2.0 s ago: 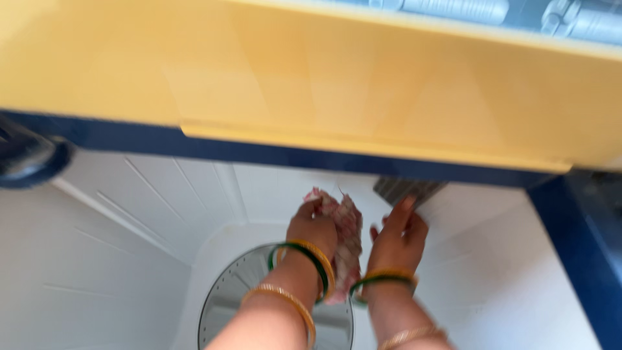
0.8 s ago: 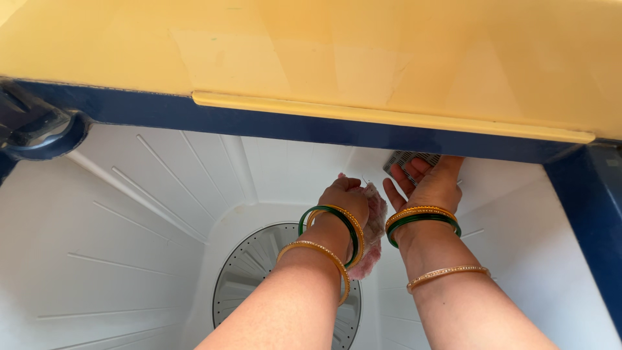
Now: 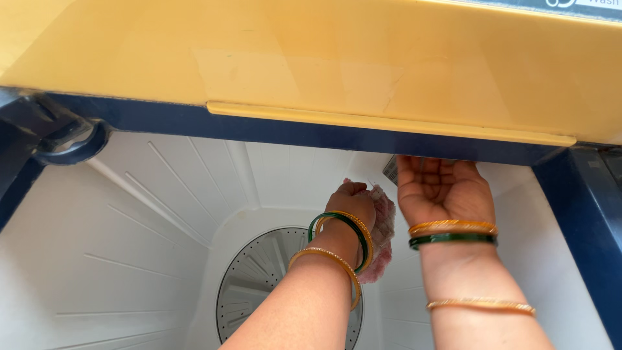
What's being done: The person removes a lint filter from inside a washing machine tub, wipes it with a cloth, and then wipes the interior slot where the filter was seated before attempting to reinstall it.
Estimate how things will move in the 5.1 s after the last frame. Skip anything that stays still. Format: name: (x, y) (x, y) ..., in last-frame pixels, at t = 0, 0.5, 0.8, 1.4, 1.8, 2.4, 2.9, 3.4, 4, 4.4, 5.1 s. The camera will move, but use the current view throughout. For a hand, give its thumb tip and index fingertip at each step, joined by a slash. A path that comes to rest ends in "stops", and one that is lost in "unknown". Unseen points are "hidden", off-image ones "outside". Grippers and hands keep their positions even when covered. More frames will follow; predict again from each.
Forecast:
grey plastic lint filter: (392, 169) (392, 169) (392, 169) (392, 169) (392, 169) (422, 170) (423, 169) (423, 166) (415, 173) (428, 170) (406, 176)
pink and white cloth: (380, 229) (368, 238) (362, 233) (391, 222) (391, 221) (394, 210) (398, 208) (399, 206) (398, 208) (408, 212) (403, 239)
left hand: (363, 188)/(375, 204) (348, 198)/(351, 203) (350, 199)/(352, 210) (380, 180)/(387, 179) (375, 188)/(377, 179) (401, 175)/(391, 155) (405, 176)/(395, 153) (403, 188)/(390, 151) (396, 190)/(393, 167) (419, 165)/(413, 162) (393, 170)/(386, 156)
right hand: (467, 143)/(446, 129) (467, 149)/(457, 134) (463, 158)/(445, 146) (446, 142)/(435, 136) (441, 155)/(437, 153) (410, 177)/(448, 174) (427, 176)/(442, 168) (432, 172)/(427, 170) (435, 174)/(434, 173) (465, 149)/(448, 140) (445, 160)/(421, 158)

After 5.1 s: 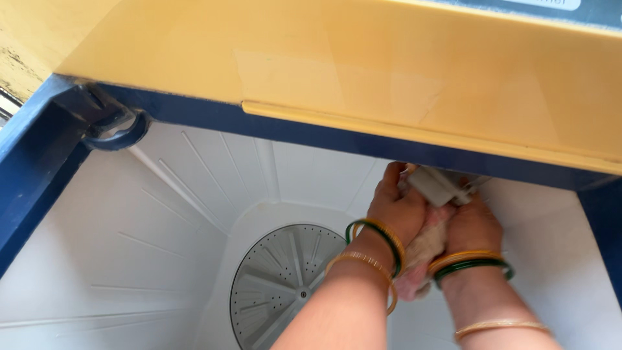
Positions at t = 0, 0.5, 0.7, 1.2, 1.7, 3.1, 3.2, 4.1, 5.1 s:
grey plastic lint filter: (436, 186) (427, 197) (426, 196) (394, 209) (302, 231) (237, 263) (225, 259) (222, 271) (215, 267)
pink and white cloth: (424, 248) (409, 253) (417, 255) (405, 305) outside (323, 230) (315, 228) (298, 238) (244, 227)
left hand: (420, 177)/(413, 162) (418, 170)/(404, 186) (435, 184)/(411, 200) (393, 206)/(386, 226) (300, 233)/(295, 235) (223, 245)/(256, 191) (214, 240)/(248, 190) (175, 160)/(193, 205) (177, 207)/(194, 197)
right hand: (477, 171)/(450, 166) (447, 205)/(440, 189) (445, 195)/(422, 191) (424, 211)/(398, 220) (321, 265)/(285, 291) (316, 227)/(311, 195) (303, 230)/(303, 199) (254, 225)/(278, 212) (247, 183)/(254, 162)

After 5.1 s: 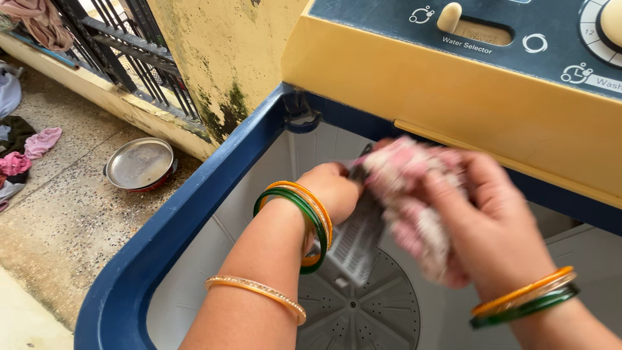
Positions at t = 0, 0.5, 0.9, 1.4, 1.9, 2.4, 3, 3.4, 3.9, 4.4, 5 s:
grey plastic lint filter: (360, 228) (375, 241) (440, 190) (432, 198) (401, 255) (380, 242) (403, 191) (404, 196) (360, 228) (367, 241) (416, 239)
pink and white cloth: (413, 199) (409, 223) (452, 256) (422, 266) (446, 271) (415, 257) (365, 243) (358, 245) (389, 231) (401, 237) (520, 252)
left hand: (354, 183)/(350, 182) (388, 181)/(409, 203) (447, 195)/(462, 214) (447, 202)/(439, 233) (396, 186)/(435, 230) (393, 170)/(428, 209) (376, 185)/(400, 199) (373, 186)/(392, 199) (377, 186)/(405, 201) (383, 195)/(408, 213) (387, 202)/(405, 212)
right hand: (430, 173)/(425, 164) (390, 223)/(402, 191) (443, 238)/(448, 211) (432, 233)/(427, 210) (446, 237)/(456, 234) (426, 235)/(435, 207) (366, 245)/(377, 212) (364, 247)/(371, 211) (385, 234)/(400, 202) (396, 231)/(414, 201) (569, 230)/(556, 232)

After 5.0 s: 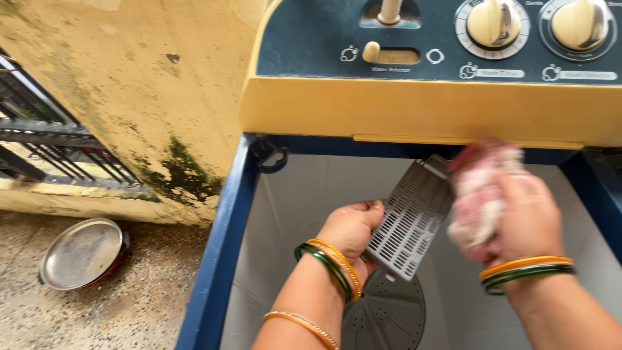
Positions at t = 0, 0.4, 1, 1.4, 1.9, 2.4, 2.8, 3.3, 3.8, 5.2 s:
grey plastic lint filter: (411, 219) (420, 226) (429, 258) (394, 244) (400, 246) (377, 193) (397, 261) (392, 239) (372, 240) (373, 248)
pink and white cloth: (481, 197) (461, 231) (474, 257) (426, 223) (420, 232) (399, 244) (434, 265) (411, 253) (396, 246) (401, 241)
left hand: (379, 200)/(394, 201) (401, 235)/(395, 221) (427, 241)/(425, 228) (390, 210)/(390, 198) (367, 193)/(392, 199) (362, 191)/(392, 195) (364, 190)/(384, 198) (375, 197)/(421, 215) (351, 188)/(404, 201) (348, 187)/(391, 187)
right hand: (506, 171)/(497, 173) (466, 174)/(445, 198) (455, 212)/(439, 217) (417, 231)/(437, 189) (408, 229)/(416, 205) (384, 249)/(389, 219) (426, 216)/(415, 212) (409, 226)/(407, 205) (389, 247)/(399, 224) (403, 226)/(416, 203)

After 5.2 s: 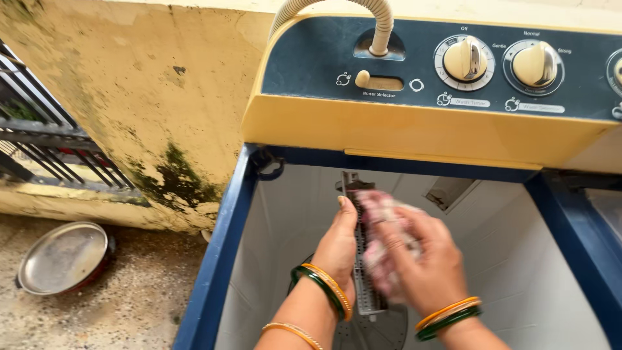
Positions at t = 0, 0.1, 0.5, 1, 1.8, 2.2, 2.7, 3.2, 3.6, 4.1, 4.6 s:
grey plastic lint filter: (362, 248) (358, 228) (359, 241) (354, 238) (363, 235) (358, 236) (364, 237) (372, 248) (381, 235) (375, 246) (390, 202)
pink and white cloth: (385, 243) (381, 236) (386, 233) (379, 232) (396, 235) (380, 235) (400, 214) (383, 212) (415, 246) (409, 247) (442, 244)
left hand: (342, 195)/(379, 197) (345, 196)/(380, 201) (340, 198)/(385, 205) (341, 194)/(378, 198) (340, 185)/(391, 194) (358, 196)/(345, 211) (347, 202)/(352, 193) (365, 210)/(364, 184) (370, 210)/(372, 192) (376, 231)/(371, 209) (373, 214)/(387, 192)
right hand: (387, 230)/(398, 212) (368, 248)/(378, 221) (385, 235)/(395, 209) (386, 244)/(395, 212) (398, 234)/(407, 212) (363, 253)/(372, 215) (396, 240)/(402, 206) (384, 237)/(386, 203) (408, 246)/(413, 220) (410, 248)/(410, 223) (449, 234)/(466, 226)

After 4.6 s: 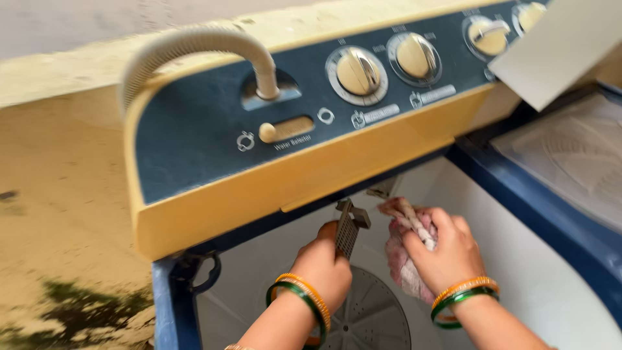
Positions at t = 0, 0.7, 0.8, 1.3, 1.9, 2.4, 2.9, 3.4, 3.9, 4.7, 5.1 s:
grey plastic lint filter: (347, 233) (356, 222) (360, 229) (365, 211) (363, 207) (361, 209) (357, 216) (355, 212) (354, 220) (355, 245) (361, 213)
pink and white cloth: (409, 248) (411, 242) (416, 267) (393, 222) (378, 194) (374, 194) (366, 203) (366, 206) (370, 202) (369, 252) (370, 243)
left hand: (337, 257)/(339, 222) (339, 259)/(344, 213) (343, 256)/(358, 211) (355, 239)/(363, 210) (356, 219)/(359, 182) (352, 221)/(362, 190) (350, 228)/(356, 195) (348, 227)/(351, 196) (348, 231)/(353, 199) (366, 230)/(365, 239) (365, 223)/(360, 222)
right hand: (412, 235)/(421, 219) (413, 235)/(422, 222) (411, 251)/(420, 238) (397, 222)/(412, 202) (386, 211)/(378, 179) (374, 208)/(378, 180) (373, 215)/(376, 200) (379, 211)/(376, 178) (378, 235)/(378, 208) (377, 236)/(378, 235) (380, 232)/(379, 224)

